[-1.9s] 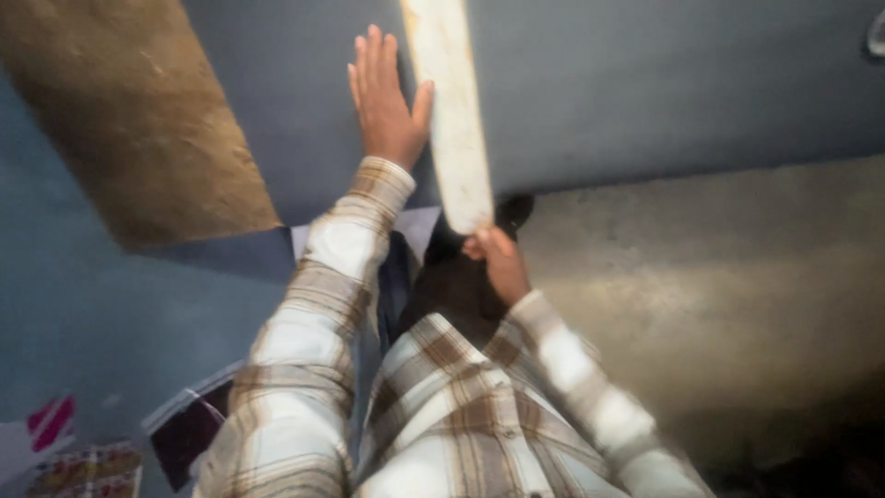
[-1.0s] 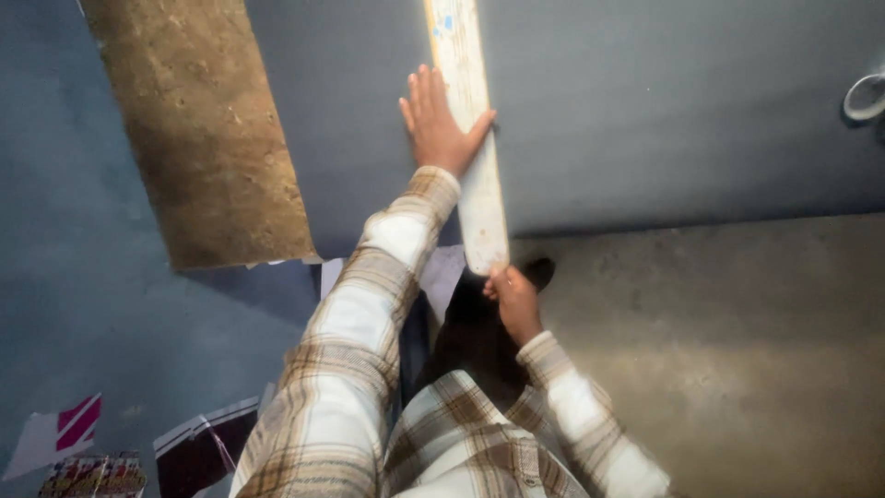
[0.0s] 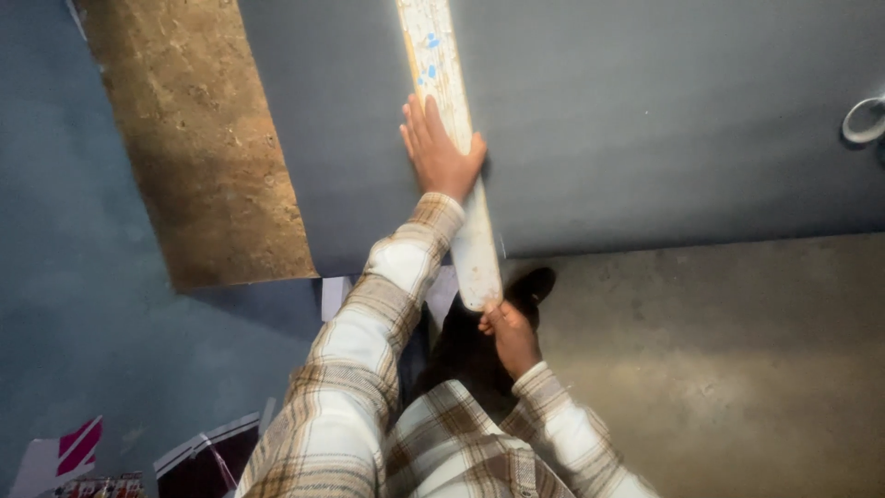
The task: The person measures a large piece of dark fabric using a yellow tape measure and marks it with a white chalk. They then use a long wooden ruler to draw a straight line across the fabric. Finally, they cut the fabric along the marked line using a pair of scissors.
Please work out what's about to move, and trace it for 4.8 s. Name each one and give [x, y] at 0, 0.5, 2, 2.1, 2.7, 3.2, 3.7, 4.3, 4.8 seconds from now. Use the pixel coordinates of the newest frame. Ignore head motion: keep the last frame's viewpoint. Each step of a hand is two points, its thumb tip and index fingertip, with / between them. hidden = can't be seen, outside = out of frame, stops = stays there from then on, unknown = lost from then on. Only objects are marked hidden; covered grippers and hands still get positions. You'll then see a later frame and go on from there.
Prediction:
long white wooden ruler: [437, 76] [442, 73] [459, 125] [457, 108] [449, 33] [444, 21] [441, 18] outside outside
white chalk: hidden hidden hidden hidden hidden hidden hidden [586, 151] outside
left hand: [477, 137]/[429, 97] [473, 101]/[427, 61] [459, 110]/[427, 67] [460, 108]/[428, 65] [476, 46]/[435, 20] [472, 49]/[435, 22] [470, 49]/[437, 21] [471, 42]/[453, 5] [476, 54]/[458, 9]
right hand: [489, 303]/[482, 316] [482, 279]/[475, 292] [494, 276]/[486, 296] [494, 276]/[487, 296] [495, 278]/[488, 297] [494, 279]/[488, 298] [493, 278]/[486, 296] [586, 153]/[574, 138] outside

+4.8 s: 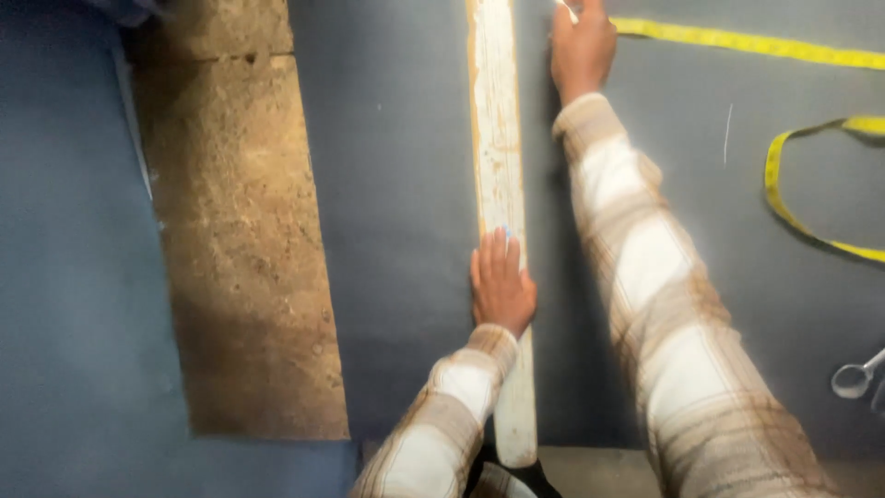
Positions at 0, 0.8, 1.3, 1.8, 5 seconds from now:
long white wooden ruler: [499, 194] [504, 192] [502, 190] [501, 195] [483, 339]
right hand: [565, 8]/[570, 8] outside unknown

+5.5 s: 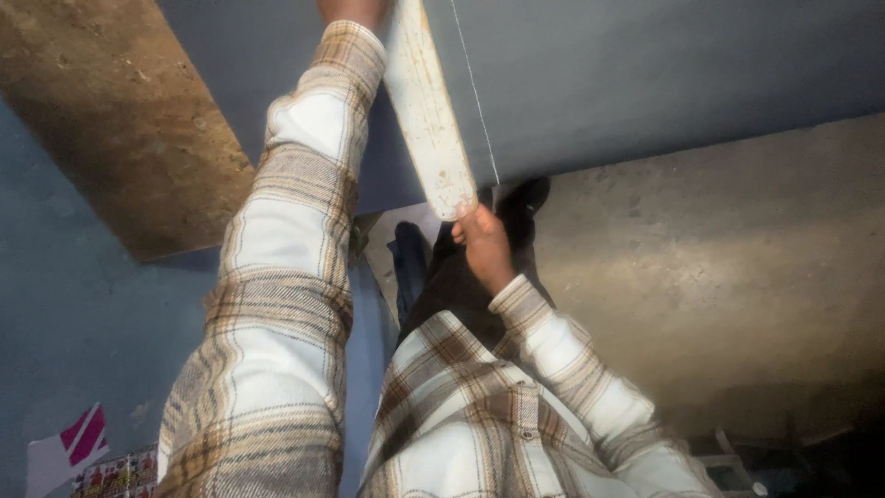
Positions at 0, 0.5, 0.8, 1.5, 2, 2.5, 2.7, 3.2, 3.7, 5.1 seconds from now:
long white wooden ruler: [415, 69] [407, 38] outside outside outside [384, 24] outside hidden hidden hidden
right hand: [462, 207]/[455, 225] [466, 217]/[464, 240] [467, 217]/[466, 240] [464, 219]/[462, 242] [464, 219]/[463, 243] [466, 223]/[468, 246] [487, 236]/[478, 243] outside outside outside

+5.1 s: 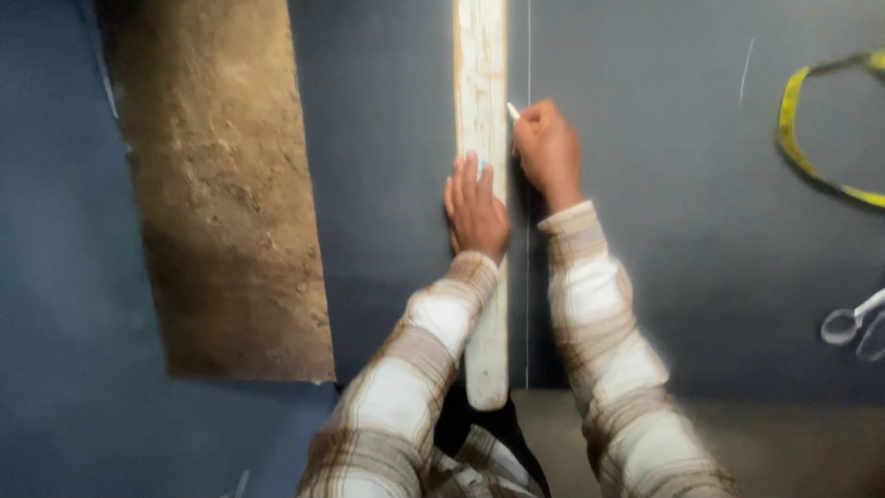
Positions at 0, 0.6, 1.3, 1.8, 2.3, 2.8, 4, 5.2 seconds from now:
long white wooden ruler: [481, 131] [503, 211] [381, 205] [306, 201] [279, 338] stops
white chalk: [513, 112] [515, 334] [532, 467] [562, 421] [504, 398] [515, 397] hidden hidden
silver tailor's scissors: [863, 313] [863, 313] [863, 313] [863, 313] [863, 313] [863, 313] [841, 327] [533, 434]
large dark grey fabric: [629, 180] [629, 180] [629, 180] [629, 180] [629, 180] [629, 180] [635, 307] [605, 322]
right hand: [524, 124]/[523, 125] [518, 347]/[521, 340] [532, 475]/[533, 463] [565, 441]/[572, 414] [505, 419]/[512, 394] [683, 381]/[704, 363] [794, 334]/[794, 347] [507, 451]/[518, 454]

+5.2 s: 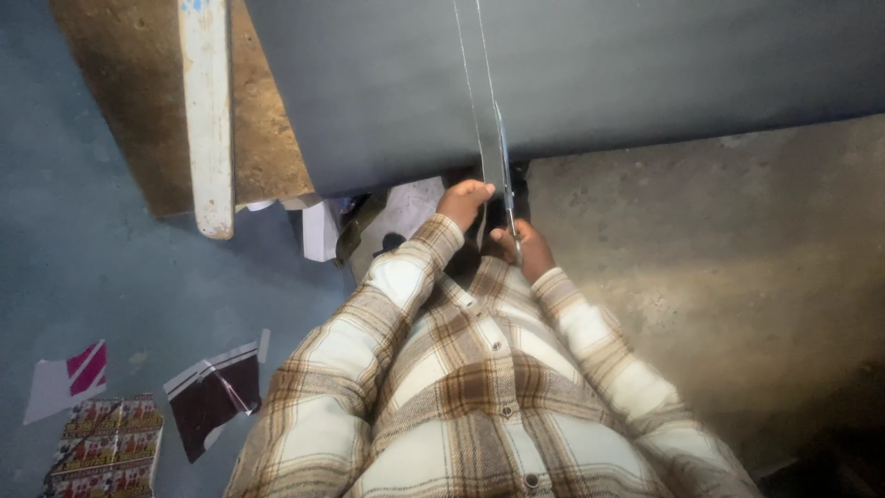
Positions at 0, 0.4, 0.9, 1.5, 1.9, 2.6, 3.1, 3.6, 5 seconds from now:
silver tailor's scissors: [507, 191] [509, 191] [507, 191] [505, 158] [502, 157] [498, 128] [492, 91] [487, 72] outside
large dark grey fabric: [574, 72] [574, 70] [573, 67] [572, 66] [573, 67] [571, 65] [576, 63] [578, 58] outside
left hand: [494, 187]/[489, 191] [494, 188]/[488, 193] [493, 189]/[487, 195] [493, 187]/[489, 193] [493, 188]/[488, 194] [491, 189]/[490, 194] [494, 190]/[489, 196] [494, 189]/[488, 195] [382, 49]/[360, 21]
right hand: [491, 231]/[503, 237] [489, 231]/[506, 241] [487, 232]/[503, 243] [484, 204]/[503, 215] [484, 204]/[502, 214] [478, 174]/[501, 186] [472, 137]/[496, 153] [469, 124]/[493, 138] [461, 64]/[488, 87]

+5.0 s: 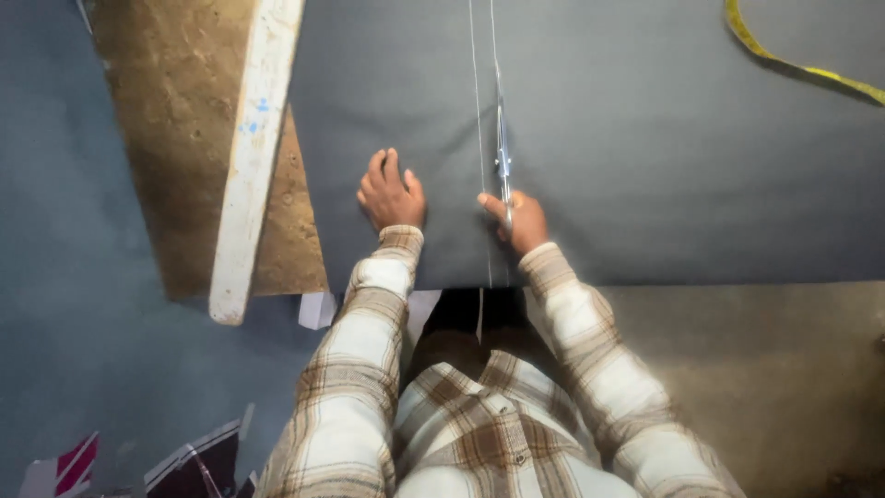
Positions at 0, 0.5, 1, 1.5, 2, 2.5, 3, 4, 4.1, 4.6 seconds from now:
silver tailor's scissors: [502, 160] [503, 153] [503, 132] [500, 95] [497, 60] [497, 51] [495, 14] outside outside outside
right hand: [478, 198]/[500, 217] [480, 192]/[502, 210] [478, 171]/[499, 189] [475, 134]/[496, 153] [472, 101]/[495, 123] [472, 95]/[493, 115] [469, 57]/[493, 80] [467, 13]/[490, 37] outside/[488, 19] outside

